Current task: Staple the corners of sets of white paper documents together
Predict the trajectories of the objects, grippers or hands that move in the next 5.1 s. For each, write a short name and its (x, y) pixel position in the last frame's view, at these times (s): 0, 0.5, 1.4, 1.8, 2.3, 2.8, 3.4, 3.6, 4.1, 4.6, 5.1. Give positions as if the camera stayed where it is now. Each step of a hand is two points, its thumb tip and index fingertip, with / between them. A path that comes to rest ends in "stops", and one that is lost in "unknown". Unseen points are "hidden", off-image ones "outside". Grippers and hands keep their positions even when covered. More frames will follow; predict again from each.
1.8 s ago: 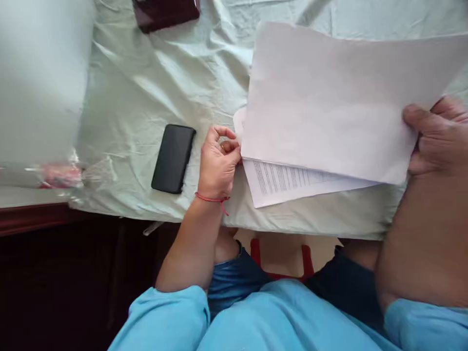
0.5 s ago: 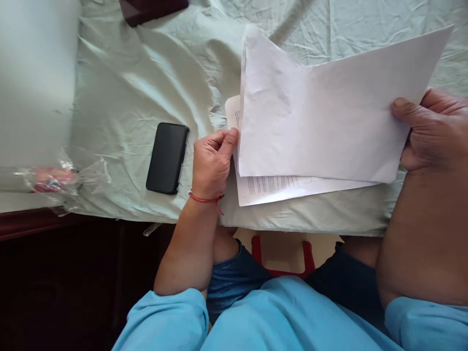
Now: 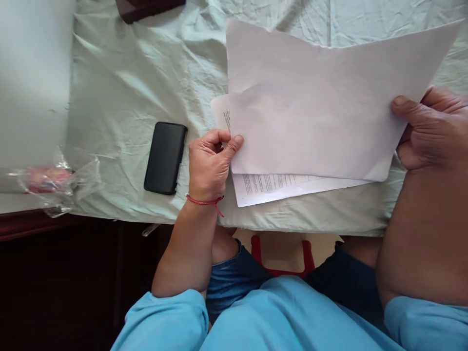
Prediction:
stack of white paper documents: (322, 115) (323, 115) (320, 118) (319, 116) (317, 129) (314, 135) (306, 107) (322, 81) (319, 115) (339, 106) (332, 107)
left hand: (248, 131)/(235, 145) (251, 133)/(239, 147) (242, 126)/(225, 155) (250, 132)/(234, 149) (241, 128)/(234, 144) (243, 127)/(234, 138) (227, 122)/(206, 109) (236, 125)/(228, 120) (220, 145)/(222, 137) (248, 160)/(239, 148) (253, 161)/(248, 152)
right hand: (384, 103)/(393, 92) (388, 100)/(395, 89) (383, 97)/(389, 95) (382, 101)/(391, 91) (379, 112)/(384, 98) (376, 111)/(380, 104) (374, 111)/(377, 100) (414, 97)/(409, 85) (394, 140)/(398, 99) (378, 135)/(385, 108) (363, 140)/(379, 112)

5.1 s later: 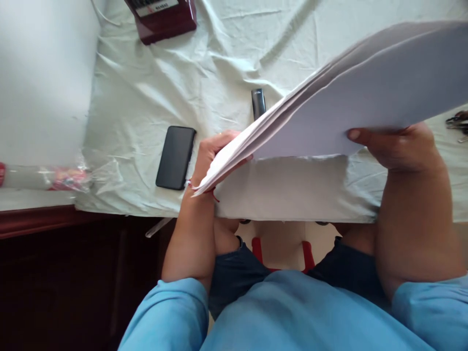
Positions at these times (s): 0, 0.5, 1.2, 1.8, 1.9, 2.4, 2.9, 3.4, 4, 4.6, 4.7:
stack of white paper documents: (318, 109) (305, 119) (322, 164) (331, 164) (333, 164) (337, 165) (342, 173) (327, 121) (303, 118) (323, 101) (323, 101)
black stapler: (259, 104) (259, 104) (259, 104) (259, 104) (259, 104) (262, 108) (267, 113) hidden hidden hidden hidden
left hand: (254, 156)/(250, 149) (248, 136)/(255, 140) (253, 137)/(250, 145) (256, 140)/(253, 150) (257, 140)/(254, 144) (252, 138)/(270, 127) (260, 125)/(260, 116) (256, 124)/(249, 127) (251, 126)/(250, 140) (260, 140)/(246, 147) (259, 140)/(244, 149)
right hand: (346, 136)/(358, 113) (354, 114)/(352, 111) unknown

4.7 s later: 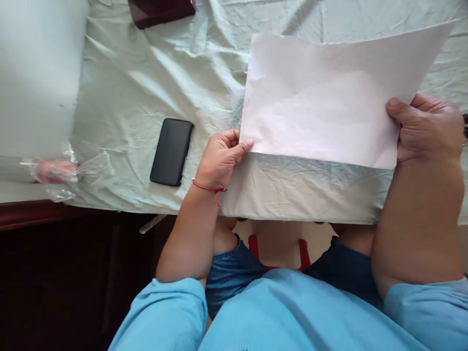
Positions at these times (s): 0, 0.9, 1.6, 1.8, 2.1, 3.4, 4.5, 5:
stack of white paper documents: (329, 99) (329, 100) (321, 107) (322, 107) (321, 107) (326, 95) (312, 88) (314, 112)
left hand: (261, 137)/(245, 147) (249, 117)/(237, 141) (239, 123)/(229, 137) (239, 119)/(229, 140) (237, 118)/(228, 140) (257, 130)/(248, 141) (210, 100)/(232, 118) unknown
right hand: (379, 107)/(386, 91) (376, 103)/(386, 92) (372, 112)/(374, 98) (371, 112)/(374, 98) (367, 107)/(375, 98) (372, 105)/(382, 95) (379, 107)/(386, 92) (427, 92)/(398, 99)

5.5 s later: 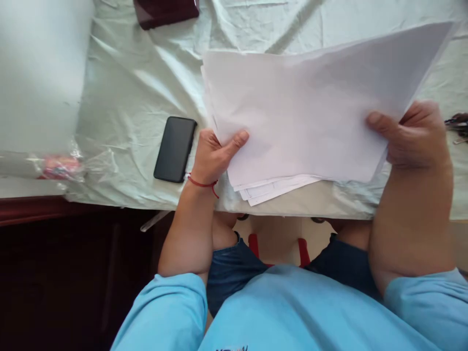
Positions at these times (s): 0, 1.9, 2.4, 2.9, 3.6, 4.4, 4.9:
stack of white paper documents: (307, 117) (321, 108) (323, 122) (309, 93) (319, 90) (329, 107) (323, 138)
left hand: (248, 134)/(246, 134) (248, 153)/(241, 139) (250, 155)/(256, 145) (241, 123)/(248, 132) (252, 131)/(249, 122) unknown
right hand: (369, 119)/(368, 112) (349, 138)/(363, 114) (345, 136)/(369, 122) (362, 116)/(364, 100) (399, 107)/(385, 92) (384, 121)/(384, 86) (368, 124)/(368, 115)

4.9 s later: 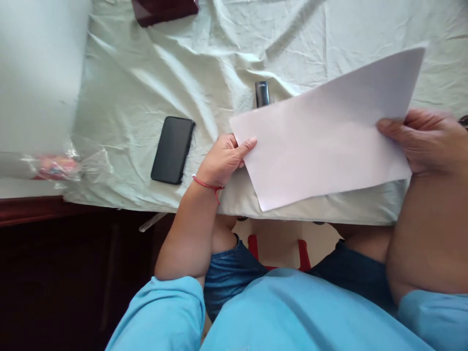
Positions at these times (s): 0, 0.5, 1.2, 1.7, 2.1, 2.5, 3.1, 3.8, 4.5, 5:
stack of white paper documents: (325, 139) (325, 162) (336, 157) (337, 157) (340, 161) (336, 136) (308, 112) (331, 104) (333, 92) (332, 95)
black stapler: (263, 95) (263, 95) (263, 95) (264, 103) (264, 105) (265, 87) hidden hidden hidden hidden
right hand: (373, 125)/(373, 116) (365, 148)/(363, 147) (377, 134)/(376, 128) (378, 135)/(379, 130) (383, 139)/(376, 130) (384, 123)/(387, 102) (364, 115)/(359, 121) (384, 101)/(387, 98) (386, 99)/(391, 91) (382, 102)/(385, 96)

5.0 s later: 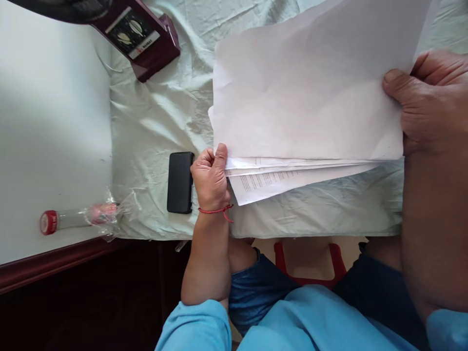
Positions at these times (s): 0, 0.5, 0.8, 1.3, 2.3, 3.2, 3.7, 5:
stack of white paper documents: (313, 98) (311, 99) (315, 90) (313, 92) (306, 101) (305, 102) (307, 90) (297, 86)
left hand: (225, 140)/(222, 164) (217, 138)/(220, 162) (236, 146)/(230, 163) (227, 144)/(220, 161) (225, 147)/(214, 154) (217, 142)/(218, 161) (228, 169)/(215, 144) (240, 158)/(229, 152)
right hand: (380, 86)/(380, 79) (380, 84)/(378, 83) (386, 81)/(386, 72) (383, 83)/(383, 71) (373, 87)/(366, 85) (371, 87)/(365, 86) (382, 85)/(384, 68) (378, 73)/(392, 52)

